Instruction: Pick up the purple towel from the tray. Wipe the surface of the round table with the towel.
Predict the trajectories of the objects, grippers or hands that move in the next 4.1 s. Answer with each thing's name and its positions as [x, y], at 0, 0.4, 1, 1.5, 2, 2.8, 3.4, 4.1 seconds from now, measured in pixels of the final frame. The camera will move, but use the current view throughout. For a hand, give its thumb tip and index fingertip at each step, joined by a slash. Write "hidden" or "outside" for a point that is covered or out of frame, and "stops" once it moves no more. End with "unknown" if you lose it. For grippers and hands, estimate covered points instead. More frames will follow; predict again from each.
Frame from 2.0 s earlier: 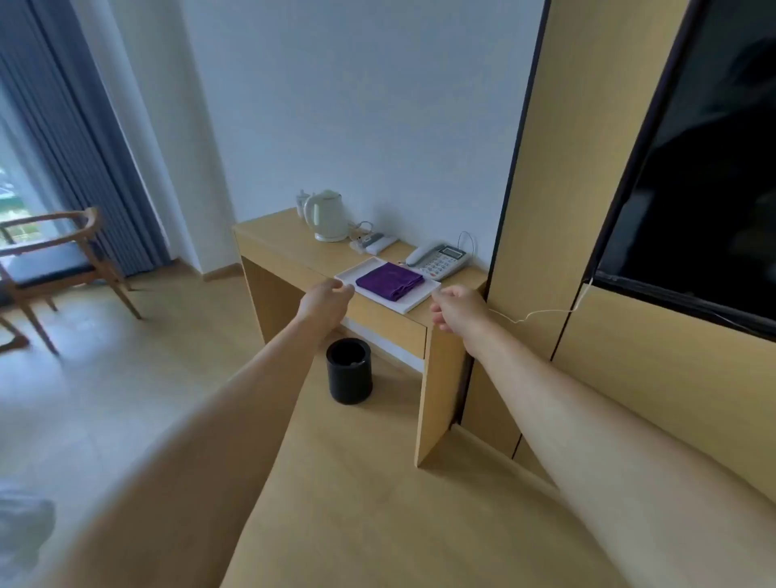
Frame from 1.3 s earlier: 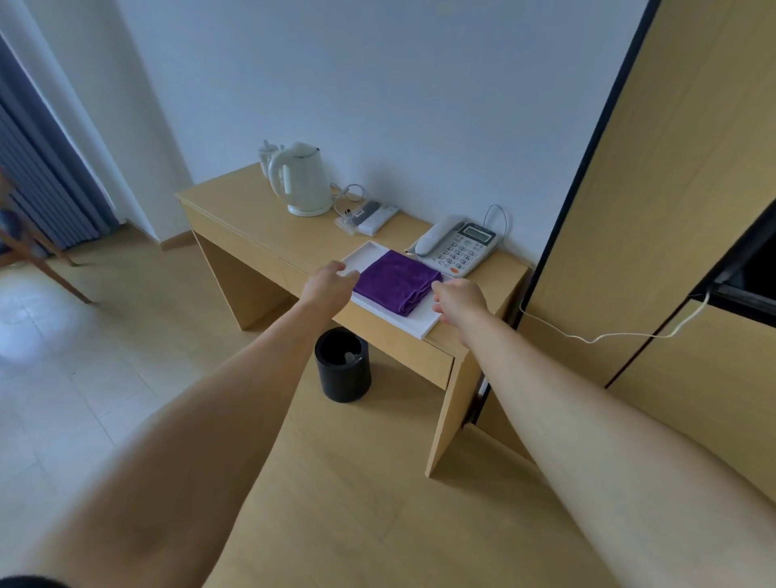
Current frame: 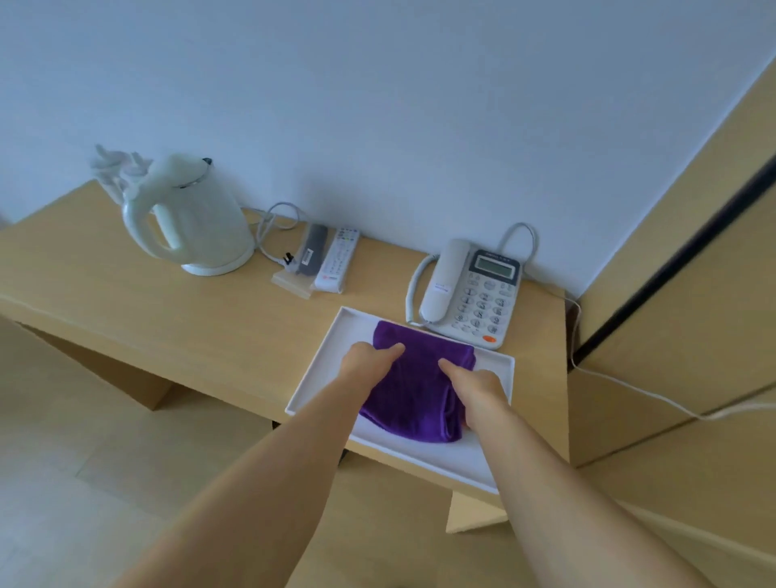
purple folded towel: [418, 382] [394, 343] outside hidden hidden hidden hidden hidden
left hand: [402, 343]/[380, 359] [367, 316]/[367, 313] outside unknown
right hand: [436, 359]/[450, 379] [422, 319]/[421, 321] outside unknown

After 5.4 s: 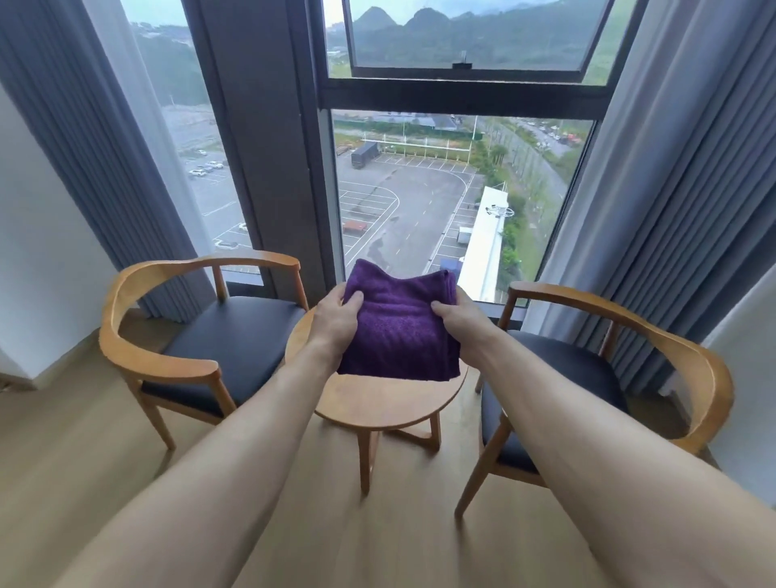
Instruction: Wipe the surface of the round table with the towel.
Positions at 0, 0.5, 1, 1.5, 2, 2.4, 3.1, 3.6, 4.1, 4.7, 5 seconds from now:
purple folded towel: [399, 324] [372, 331] [354, 349] [340, 346] [359, 327] [322, 326] [325, 320] [374, 310] [344, 305] [349, 303] [384, 297]
left hand: [358, 289]/[369, 285] [347, 305]/[351, 301] [333, 336]/[326, 329] [352, 347]/[344, 335] [373, 328]/[367, 315] [325, 328]/[326, 317] [335, 323]/[329, 311] [386, 315]/[381, 301] [362, 302]/[347, 295] [358, 306]/[353, 296] [399, 296]/[389, 286]
right hand: [431, 309]/[427, 289] [395, 323]/[393, 307] [381, 341]/[377, 328] [386, 357]/[386, 340] [390, 345]/[389, 332] [384, 339]/[389, 324] [386, 335]/[388, 322] [395, 337]/[395, 326] [398, 323]/[396, 314] [418, 308]/[415, 307] [425, 304]/[423, 300]

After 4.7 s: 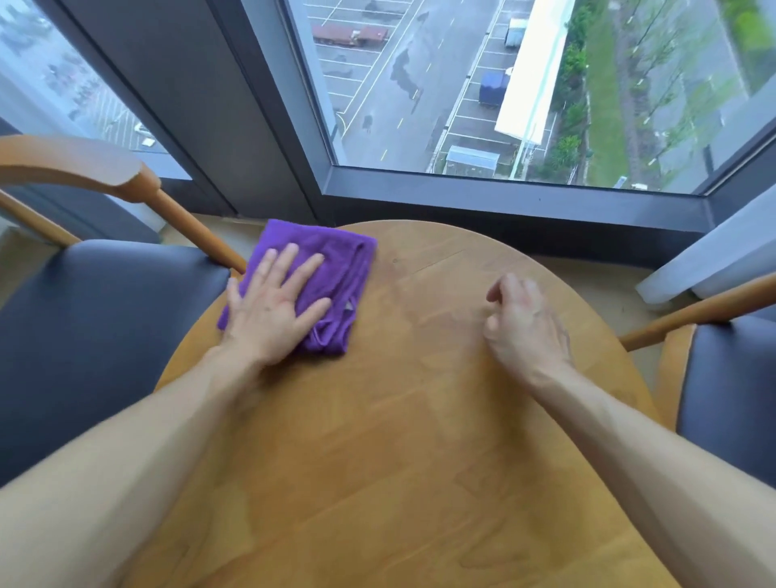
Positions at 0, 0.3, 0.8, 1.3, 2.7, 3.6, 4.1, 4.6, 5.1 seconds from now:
purple folded towel: [301, 286] [399, 252] [497, 307] [476, 329] [400, 457] [413, 563] outside outside outside
left hand: [327, 298]/[316, 258] [442, 250]/[413, 216] [342, 301]/[340, 270] [321, 315]/[310, 279] [330, 380]/[349, 340] [327, 441]/[346, 397] [347, 530]/[368, 473] [293, 577]/[320, 503] outside/[351, 560]
right hand: [502, 310]/[493, 298] [527, 298]/[518, 273] [431, 300]/[469, 255] [425, 339]/[444, 288] [339, 469]/[371, 404] [349, 582]/[379, 500] outside/[531, 545] outside outside

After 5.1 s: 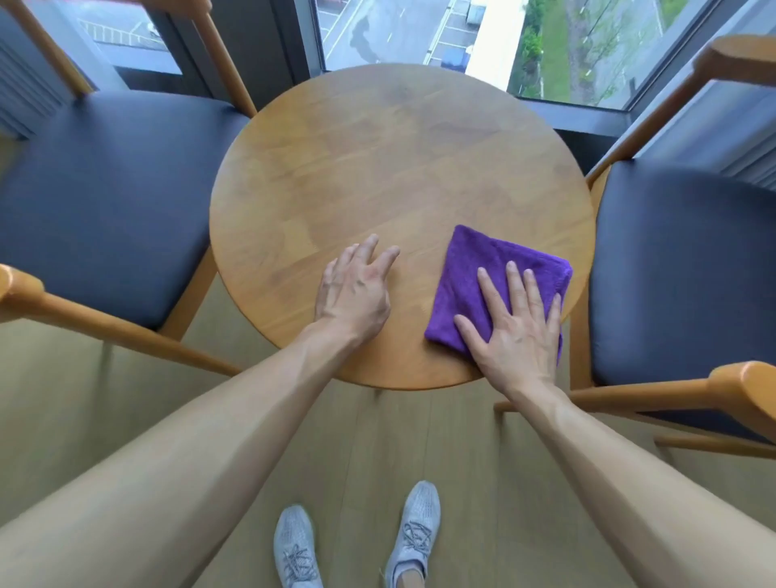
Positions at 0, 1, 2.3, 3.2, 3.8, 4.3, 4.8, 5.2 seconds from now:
purple folded towel: [498, 298] [343, 322] [337, 225] [334, 186] [387, 158] [353, 96] [469, 150] [395, 94]
left hand: [376, 274]/[393, 244] [386, 346]/[369, 290] [384, 216]/[364, 185] [362, 194]/[373, 169] [421, 169]/[426, 141] [394, 85]/[375, 66] [488, 166]/[509, 150] [438, 90]/[427, 70]
right hand: [462, 315]/[486, 270] [433, 294]/[439, 266] [451, 236]/[454, 207] [439, 216]/[451, 195] [446, 175]/[455, 139] [462, 163]/[463, 131] [534, 131]/[549, 122] [532, 163]/[544, 145]

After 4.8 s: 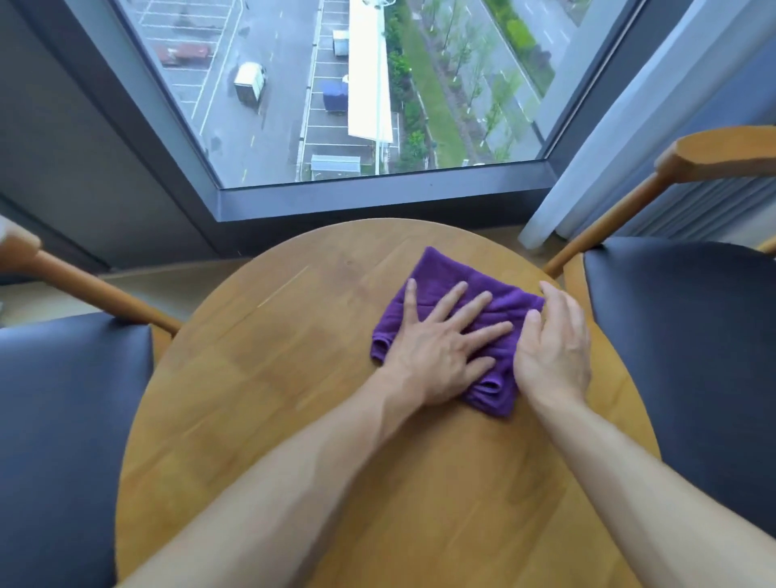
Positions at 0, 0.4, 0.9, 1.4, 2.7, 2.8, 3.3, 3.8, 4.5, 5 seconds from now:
purple folded towel: [458, 331] [339, 273] [472, 351] [338, 349] [568, 414] [572, 419] [478, 480] outside outside outside
left hand: [494, 357]/[507, 321] [393, 258]/[369, 231] [505, 381]/[511, 337] [399, 333]/[368, 303] [468, 417]/[472, 384] [367, 386]/[367, 345] [302, 391]/[312, 357] [352, 445]/[348, 399] [310, 479]/[324, 440] [300, 461]/[304, 436]
right hand: [540, 308]/[546, 283] [543, 338]/[542, 301] [589, 380]/[577, 344] [587, 376]/[572, 342] [557, 413]/[584, 370] [508, 404]/[550, 360] [430, 517]/[442, 433] outside/[437, 570] outside outside/[255, 572]

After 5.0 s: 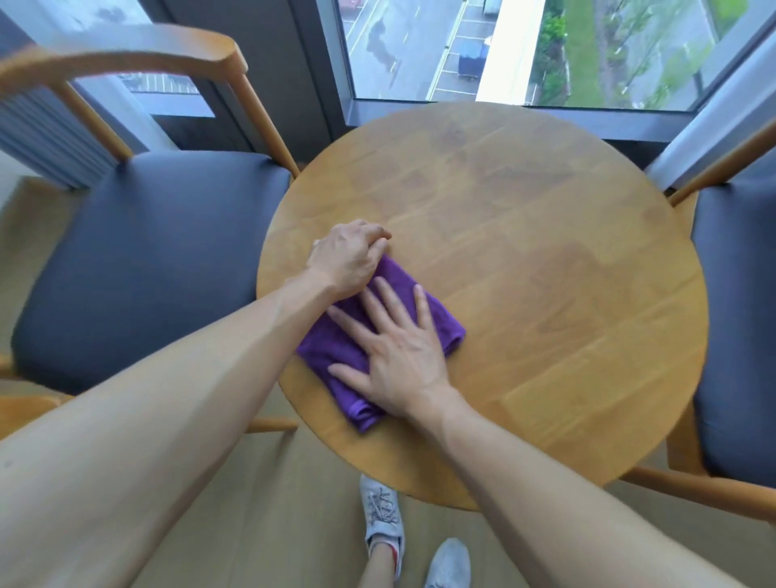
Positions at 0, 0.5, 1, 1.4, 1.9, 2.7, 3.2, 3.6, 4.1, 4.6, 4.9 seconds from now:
purple folded towel: [377, 339] [515, 217] [444, 138] [449, 119] [586, 150] [539, 126] [652, 213] [676, 317] [629, 440] [512, 476] [410, 473]
left hand: [387, 238]/[390, 242] [367, 203]/[369, 178] [396, 170]/[393, 155] [408, 163]/[389, 153] [406, 163]/[386, 150] [445, 146]/[398, 144] [545, 182]/[535, 150] [598, 272]/[588, 238] [583, 391]/[576, 377] [390, 494]/[387, 505] [350, 496]/[342, 499]
right hand: [335, 365]/[339, 309] [472, 214]/[499, 178] [409, 144]/[418, 114] [416, 104]/[436, 105] [577, 118]/[591, 153] [511, 103]/[536, 113] [653, 181]/[665, 219] [706, 274]/[702, 321] [682, 396]/[671, 443] [552, 454]/[537, 497] [437, 443]/[403, 484]

